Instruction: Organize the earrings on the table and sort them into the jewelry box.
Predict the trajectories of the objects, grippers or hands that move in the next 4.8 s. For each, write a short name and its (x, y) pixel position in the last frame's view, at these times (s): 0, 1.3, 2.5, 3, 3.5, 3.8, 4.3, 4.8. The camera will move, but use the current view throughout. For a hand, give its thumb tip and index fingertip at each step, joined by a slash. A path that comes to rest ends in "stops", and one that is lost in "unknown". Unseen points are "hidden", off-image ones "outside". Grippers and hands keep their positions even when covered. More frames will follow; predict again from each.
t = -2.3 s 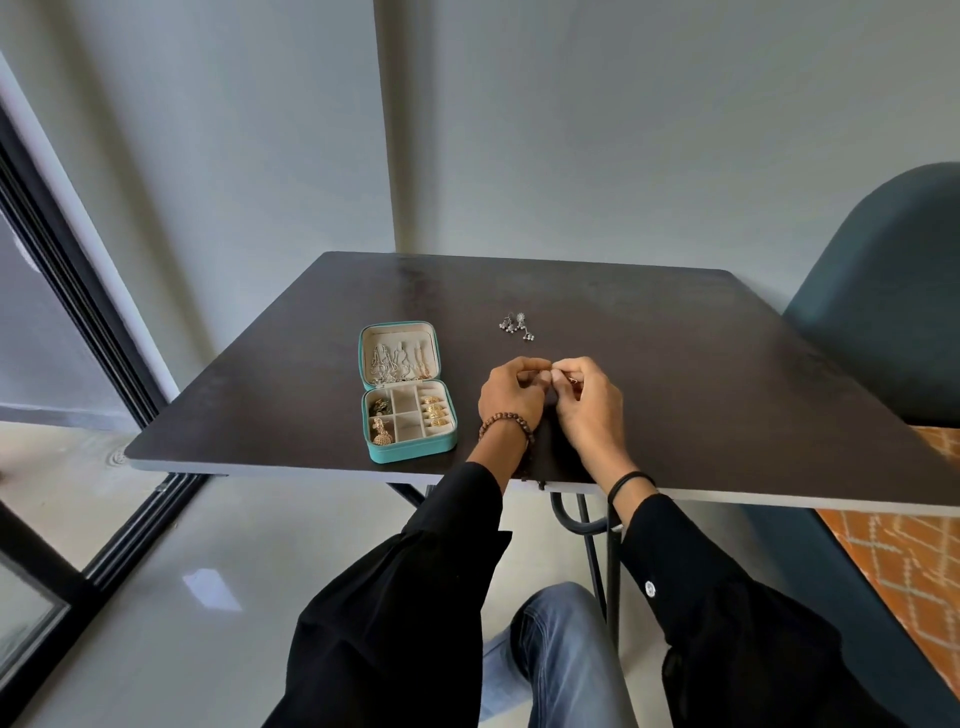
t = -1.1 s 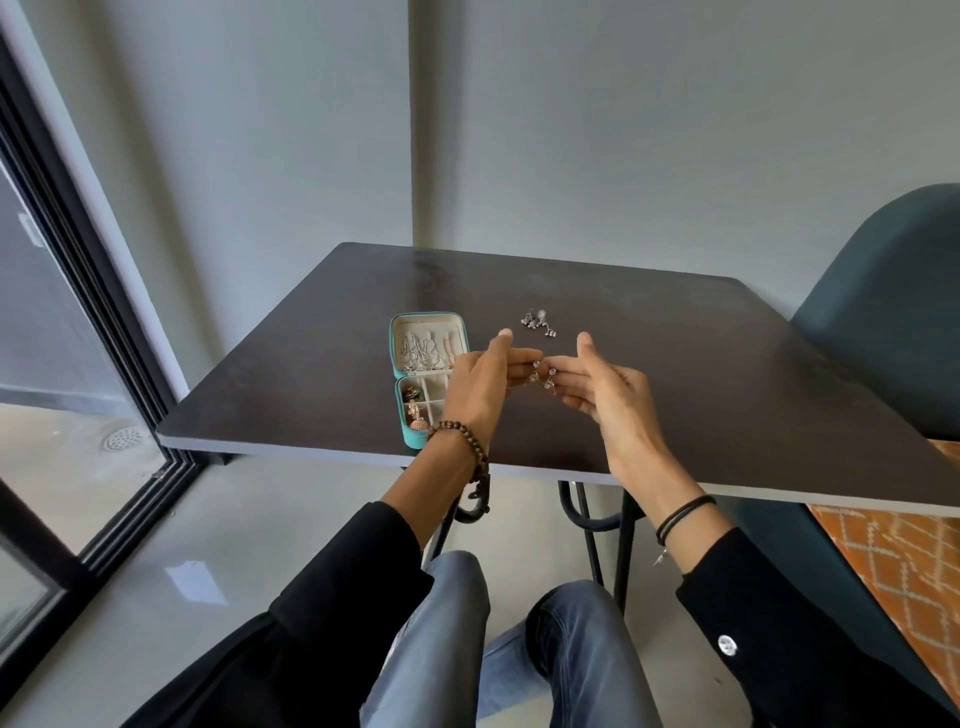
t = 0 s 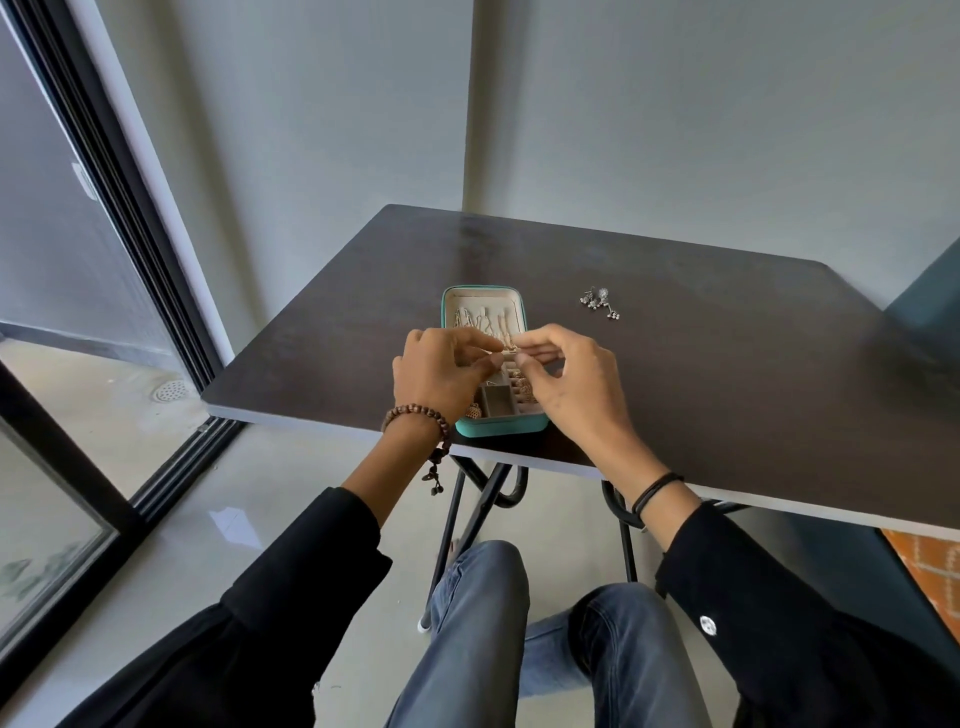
silver dangling earring: (590, 299) (590, 299) (602, 309) (608, 309) (623, 344) (652, 343) (664, 324) (617, 327)
silver dangling earring: (607, 305) (607, 305) (615, 313) (620, 311) (643, 347) (692, 356) (695, 338) (653, 330)
left hand: (506, 356)/(507, 351) (587, 307)/(586, 300) (604, 292)/(605, 289) (615, 292)/(616, 289) (638, 322)/(635, 323) (674, 305)/(667, 308) (698, 276)/(687, 280) (644, 281)/(637, 287)
right hand: (524, 357)/(518, 343) (638, 310)/(633, 301) (611, 295)/(608, 291) (627, 289)/(621, 291) (645, 325)/(638, 324) (688, 309)/(677, 319) (706, 283)/(691, 285) (666, 277)/(655, 277)

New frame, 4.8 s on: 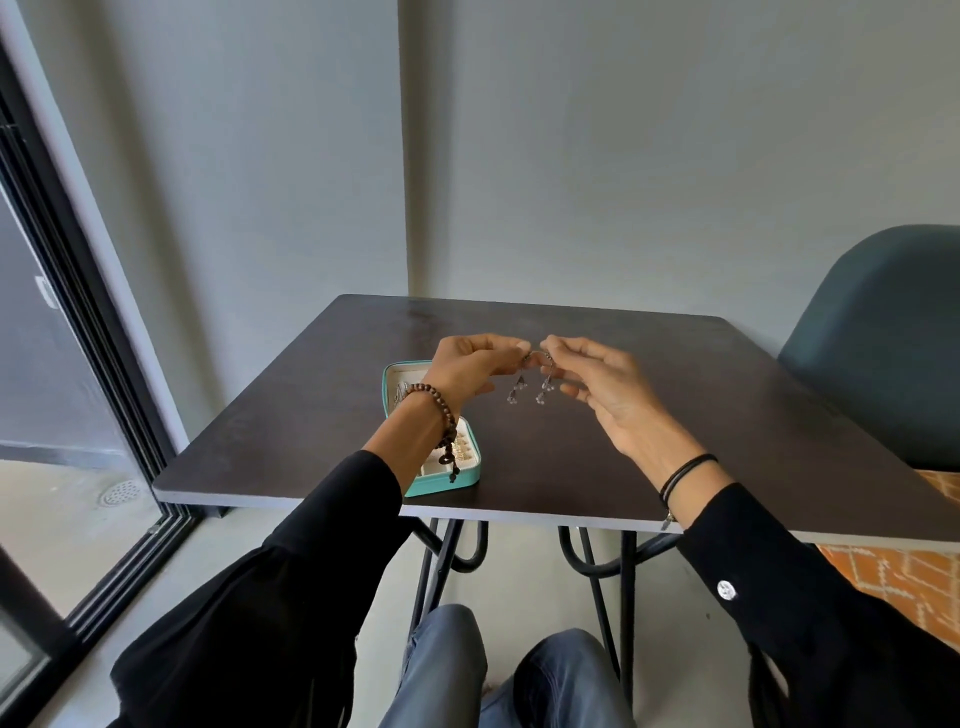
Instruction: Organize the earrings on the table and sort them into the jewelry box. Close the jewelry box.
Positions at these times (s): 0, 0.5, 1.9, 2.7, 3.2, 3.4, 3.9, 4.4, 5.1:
teal jewelry box: (435, 440) (435, 440) (435, 440) (435, 440) (435, 440) (435, 440) (435, 440) (435, 440) (555, 432)
silver dangling earring: (518, 386) (464, 392) (427, 454) hidden hidden hidden hidden hidden hidden
silver dangling earring: (545, 386) (483, 397) (442, 453) hidden hidden hidden hidden hidden hidden
left hand: (529, 347)/(528, 353) (465, 349)/(463, 355) (429, 432)/(426, 433) (437, 473)/(394, 429) (462, 486)/(417, 413) (501, 477)/(456, 398) (559, 463)/(498, 376) (555, 464)/(491, 372) (549, 469)/(493, 376)
right hand: (547, 343)/(542, 343) (485, 345)/(485, 353) (432, 420)/(434, 429) (465, 419)/(466, 416) (483, 404)/(482, 406) (523, 394)/(525, 396) (587, 394)/(589, 404) (604, 358)/(581, 379) (575, 406)/(576, 391)

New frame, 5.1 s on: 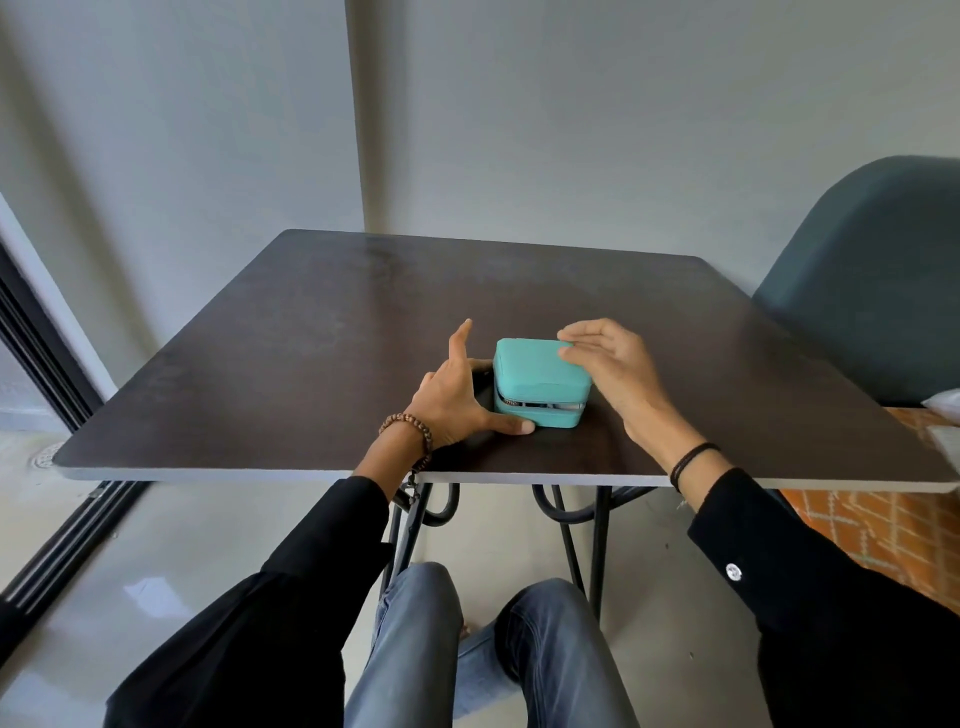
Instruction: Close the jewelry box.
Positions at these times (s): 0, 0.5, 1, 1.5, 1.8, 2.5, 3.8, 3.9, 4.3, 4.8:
teal jewelry box: (540, 383) (529, 386) (527, 385) (537, 382) (540, 382) (549, 388) (551, 375) (547, 375) (546, 378) (514, 379)
left hand: (533, 423)/(469, 320) (536, 428)/(465, 316) (534, 424)/(455, 317) (515, 417)/(439, 322) (508, 408)/(509, 331) (533, 422)/(510, 335) (541, 420)/(514, 339) (538, 419)/(513, 337) (536, 412)/(498, 355) (487, 403)/(476, 366)
right hand: (562, 353)/(562, 337) (486, 346)/(515, 358) (491, 342)/(501, 348) (491, 373)/(485, 368) (505, 398)/(485, 388) (566, 416)/(553, 411) (588, 349)/(557, 344) (582, 352)/(553, 345) (581, 356)/(586, 355) (555, 361)/(548, 369)

